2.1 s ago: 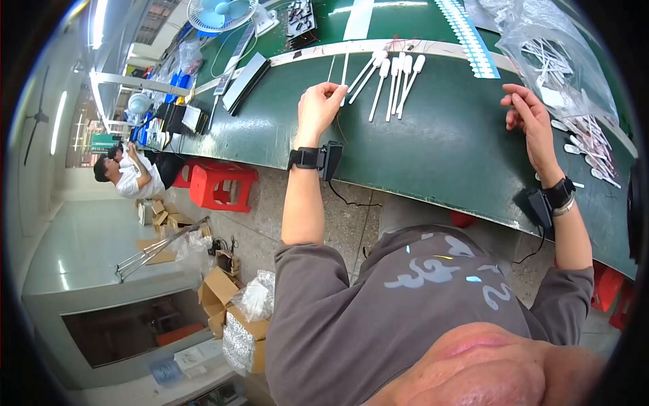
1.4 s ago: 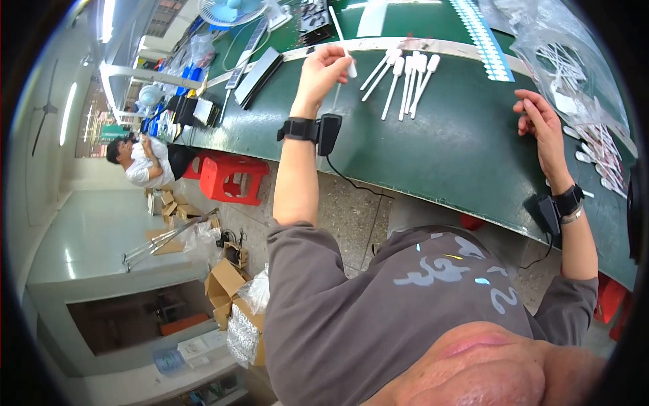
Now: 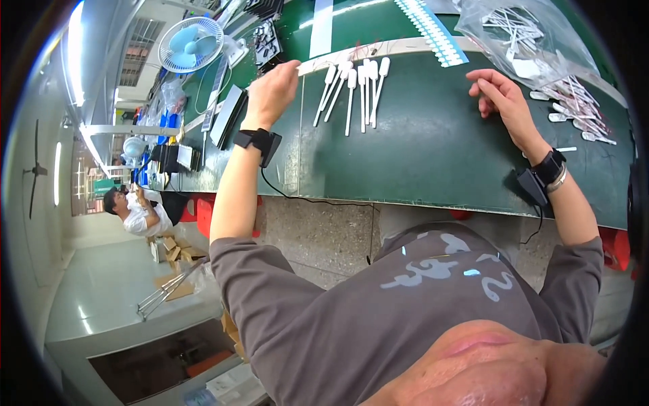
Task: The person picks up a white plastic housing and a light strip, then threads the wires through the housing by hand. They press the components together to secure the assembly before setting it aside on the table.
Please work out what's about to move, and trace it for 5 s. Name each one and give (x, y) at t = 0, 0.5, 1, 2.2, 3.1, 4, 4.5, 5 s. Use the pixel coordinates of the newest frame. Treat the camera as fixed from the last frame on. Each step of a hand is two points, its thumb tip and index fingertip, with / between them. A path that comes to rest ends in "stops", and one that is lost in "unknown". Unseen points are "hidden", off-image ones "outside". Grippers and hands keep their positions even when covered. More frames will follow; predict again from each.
white plastic housing with stem: (560, 149) (560, 149) (560, 149) (490, 87) (496, 140) (488, 136) (488, 125) (480, 121)
light strip with thin red and black wires: hidden hidden hidden hidden hidden (459, 131) (464, 127) (470, 104)
left hand: (297, 74)/(302, 61) (483, 79)/(485, 76) (533, 139)/(527, 131) (485, 105)/(472, 99) (478, 101)/(480, 96) (469, 91)/(470, 109) (466, 97)/(466, 116) (465, 94)/(460, 71)
right hand: (481, 81)/(468, 78) (540, 69)/(519, 67) unknown

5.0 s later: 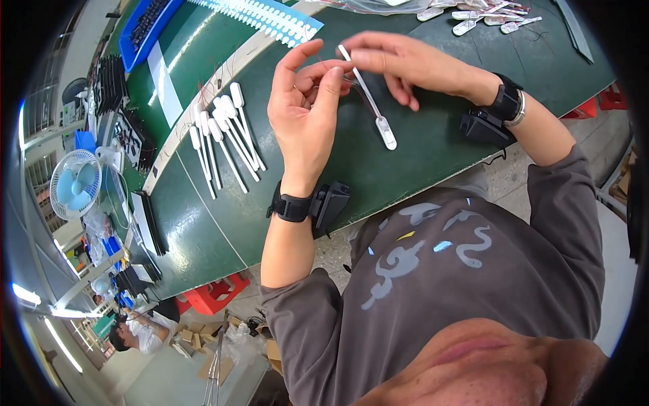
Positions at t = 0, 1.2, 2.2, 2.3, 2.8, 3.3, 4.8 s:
white plastic housing with stem: (371, 103) (379, 112) (379, 112) (379, 112) (383, 102) (360, 77) (369, 85)
light strip with thin red and black wires: (350, 79) (361, 56) (352, 84) (361, 87) (371, 69) (365, 59) (390, 106)
left hand: (336, 72)/(316, 45) (348, 74)/(333, 45) (331, 63)/(333, 57) (336, 62)/(338, 55) (342, 61)/(335, 33) (315, 60)/(311, 49) (355, 95)/(348, 90)
right hand: (358, 73)/(355, 83) (380, 14)/(343, 18) (442, 203)/(405, 187) (471, 171)/(431, 173) (384, 43)/(369, 38) (385, 47)/(379, 41) (379, 77)/(370, 77)

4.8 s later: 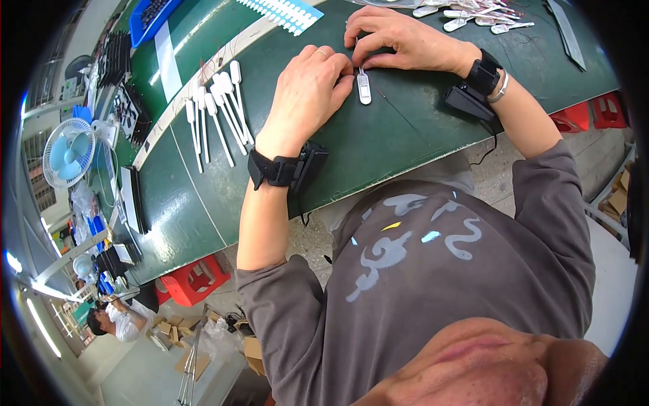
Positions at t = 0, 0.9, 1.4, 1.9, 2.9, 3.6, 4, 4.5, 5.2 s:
light strip with thin red and black wires: (379, 91) hidden hidden hidden hidden (303, 55) (315, 66) (312, 68) (382, 57)
left hand: (347, 79)/(341, 74) (336, 92)/(339, 84) (332, 92)/(335, 85) (329, 94)/(329, 89) (327, 91)/(323, 90) (318, 90)/(311, 91) (346, 100)/(334, 96) (357, 106)/(349, 104) (336, 86)/(328, 84)
right hand: (370, 64)/(362, 63) (373, 63)/(374, 59) (375, 66)/(368, 64) (377, 68)/(362, 69) (379, 75)/(353, 77) (370, 63)/(339, 42) (365, 58)/(347, 50) (392, 50)/(385, 46) (417, 56)/(416, 49)

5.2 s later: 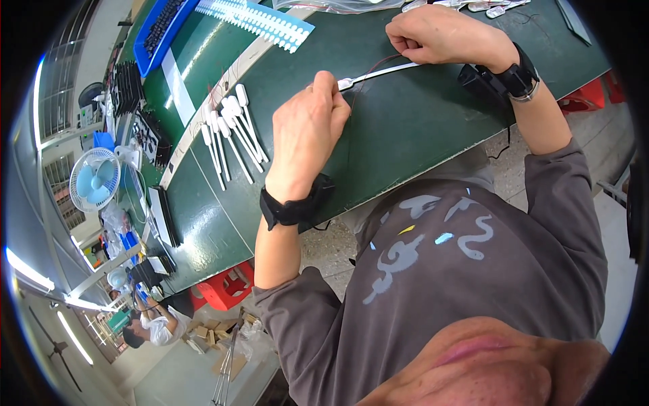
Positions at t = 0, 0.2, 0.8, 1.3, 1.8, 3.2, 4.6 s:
white plastic housing with stem: (365, 77) (365, 77) (365, 77) (381, 65) (389, 66) (394, 53) (359, 84)
light strip with thin red and black wires: (377, 63) (374, 53) (379, 45) (381, 59) hidden hidden (319, 101)
left hand: (337, 98)/(329, 97) (326, 82)/(318, 79) (378, 53)/(376, 50) (375, 62)/(372, 57) (383, 75)/(379, 67) (389, 61)/(382, 61) (349, 133)/(338, 133)
right hand: (413, 55)/(412, 49) (409, 50)/(405, 41) (392, 44)/(380, 33) (399, 56)/(394, 49) (405, 54)/(404, 44) (415, 41)/(411, 34) (373, 72)/(359, 60)

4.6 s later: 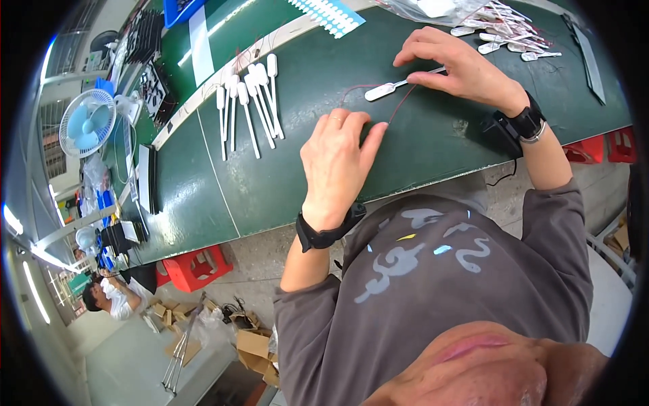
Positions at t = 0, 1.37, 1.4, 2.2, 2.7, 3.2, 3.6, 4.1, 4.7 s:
left hand: (375, 127)/(364, 125) (388, 116)/(380, 109) (387, 115)/(380, 108) (363, 91)/(359, 88) (374, 93)/(366, 84) (373, 95)/(368, 90) (373, 93)/(369, 88) (373, 86)/(371, 80) (379, 88)/(376, 81)
right hand: (415, 76)/(404, 61) (419, 77)/(404, 67) (418, 77)/(402, 67) (401, 89)/(392, 78) (398, 89)/(394, 81) (398, 87)/(396, 78) (398, 84)/(395, 76) stops

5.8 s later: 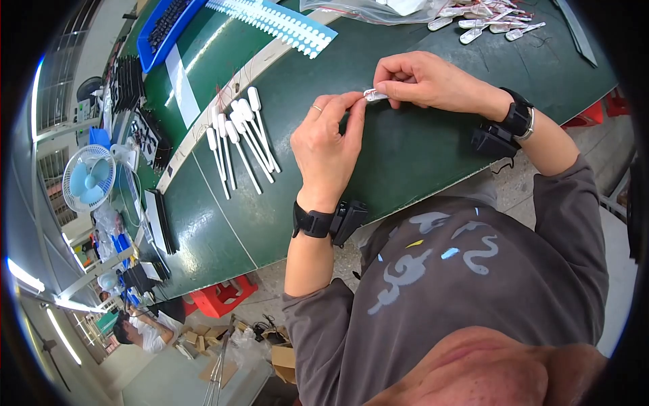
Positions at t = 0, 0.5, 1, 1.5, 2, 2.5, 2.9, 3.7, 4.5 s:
white plastic housing with stem: (381, 94) (376, 95) (377, 92) (380, 91) (381, 98) (388, 103) (397, 100) (412, 94) (416, 84)
left hand: (359, 105)/(357, 100) (360, 105)/(358, 106) (365, 103)/(362, 105) (363, 104)/(360, 102) (363, 106)/(363, 99) (364, 114)/(370, 104) (385, 109)/(388, 108) (388, 108)/(390, 106) (379, 99)/(380, 93)
right hand: (382, 91)/(388, 97) (378, 92)/(387, 95) (380, 92)/(389, 92) (382, 93)/(388, 93) (381, 95)/(389, 98) (385, 101)/(394, 105) (397, 90)/(411, 95) (405, 83)/(416, 90) (407, 67)/(411, 76)

